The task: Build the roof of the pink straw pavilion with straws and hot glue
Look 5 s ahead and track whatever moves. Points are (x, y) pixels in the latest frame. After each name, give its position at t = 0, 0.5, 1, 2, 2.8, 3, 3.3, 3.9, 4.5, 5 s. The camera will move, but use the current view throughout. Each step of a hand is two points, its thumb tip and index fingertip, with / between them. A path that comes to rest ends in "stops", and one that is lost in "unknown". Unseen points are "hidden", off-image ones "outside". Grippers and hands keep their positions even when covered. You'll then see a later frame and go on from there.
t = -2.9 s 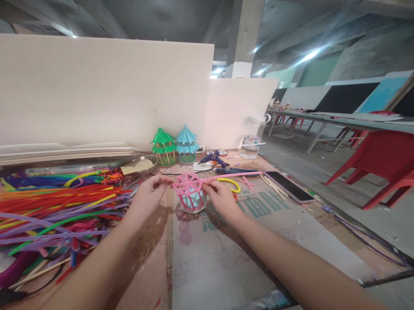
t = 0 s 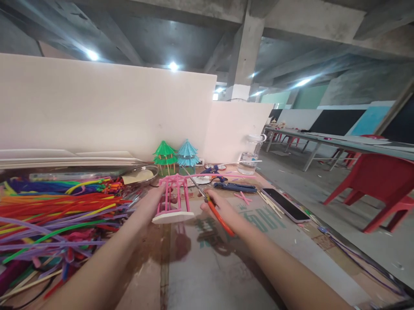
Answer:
pink straw pavilion frame: (173, 199) (177, 201) (177, 201) (186, 210) (190, 200) (190, 201) (190, 201) (190, 198) (188, 200) (188, 202)
scissors with orange and yellow handles: (208, 202) (207, 202) (207, 203) (215, 202) (232, 202) stops
long pink straw: (223, 176) (226, 181) (203, 189) stops
left hand: (170, 179)/(178, 187) (176, 182)/(182, 193) (176, 184)/(181, 190) (182, 203)/(179, 191) (182, 197)/(186, 200) (183, 198)/(185, 203) (183, 195)/(182, 200) (184, 203)/(184, 204) (183, 202)/(183, 210) (186, 201)/(184, 206)
right hand: (196, 206)/(197, 198) (196, 207)/(197, 200) (195, 206)/(197, 203) (213, 196)/(208, 194) (201, 194)/(200, 200) (199, 199)/(200, 199) (201, 199)/(201, 200) (196, 200)/(196, 201) (193, 205)/(192, 205) (194, 203)/(194, 205)

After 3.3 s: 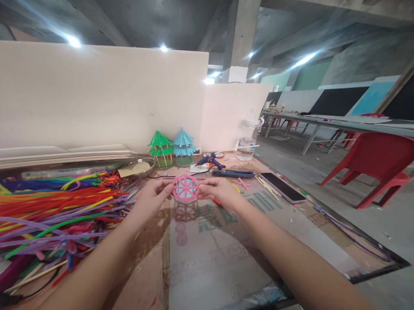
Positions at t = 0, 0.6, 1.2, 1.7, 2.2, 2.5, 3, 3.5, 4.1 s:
pink straw pavilion frame: (186, 189) (185, 187) (184, 189) (183, 191) (178, 194) (179, 195) (175, 195) (174, 190) (173, 194)
scissors with orange and yellow handles: (230, 188) (230, 188) (230, 188) (230, 188) (215, 191) (215, 192) (216, 184) (219, 185) (217, 188)
left hand: (178, 184)/(178, 189) (180, 192)/(180, 193) (179, 192)/(180, 199) (181, 190)/(181, 195) (178, 186)/(172, 185) (181, 199)/(172, 176) (174, 193)/(175, 178) (173, 193)/(170, 175) (172, 191)/(169, 182)
right hand: (196, 187)/(197, 188) (191, 188)/(192, 189) (189, 193)/(188, 193) (189, 191)/(191, 194) (218, 194)/(214, 185) (221, 200)/(212, 185) (215, 189)/(210, 179) (212, 194)/(216, 184) (212, 196)/(215, 186)

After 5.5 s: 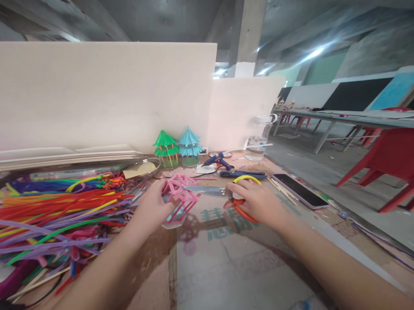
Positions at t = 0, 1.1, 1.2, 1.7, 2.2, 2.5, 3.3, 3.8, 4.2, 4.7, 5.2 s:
pink straw pavilion frame: (180, 199) (180, 193) (179, 191) (182, 193) (182, 193) (181, 191) (184, 196) (179, 190) (174, 187) stops
left hand: (179, 196)/(176, 189) (175, 198)/(176, 183) (175, 196)/(175, 181) (182, 197)/(176, 184) (183, 195)/(177, 184) (181, 193)/(176, 182) (184, 199)/(181, 186) (179, 194)/(176, 179) (176, 189)/(170, 179) stops

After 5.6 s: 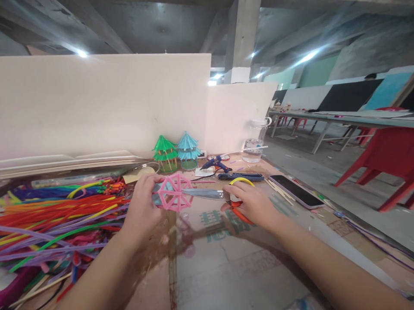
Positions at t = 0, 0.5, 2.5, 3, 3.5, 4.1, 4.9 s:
pink straw pavilion frame: (174, 192) (174, 192) (174, 199) (182, 204) stops
left hand: (175, 197)/(169, 183) (176, 197)/(169, 184) (180, 186)/(178, 177) (190, 192)/(187, 190) unknown

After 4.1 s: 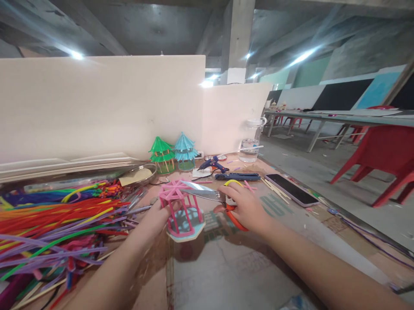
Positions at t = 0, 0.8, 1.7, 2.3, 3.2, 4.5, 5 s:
pink straw pavilion frame: (182, 210) (180, 208) (178, 208) (181, 214) (176, 227) (157, 209) (162, 211)
left hand: (187, 198)/(182, 193) (188, 197)/(184, 190) (181, 207)/(179, 193) (172, 232)/(176, 200) (174, 256)/(182, 213) (165, 213)/(166, 203) unknown
right hand: (211, 207)/(215, 195) (213, 206)/(217, 201) (225, 199)/(220, 188) (219, 202)/(215, 198) (221, 203)/(219, 200) (222, 203)/(220, 198) (198, 204)/(197, 208)

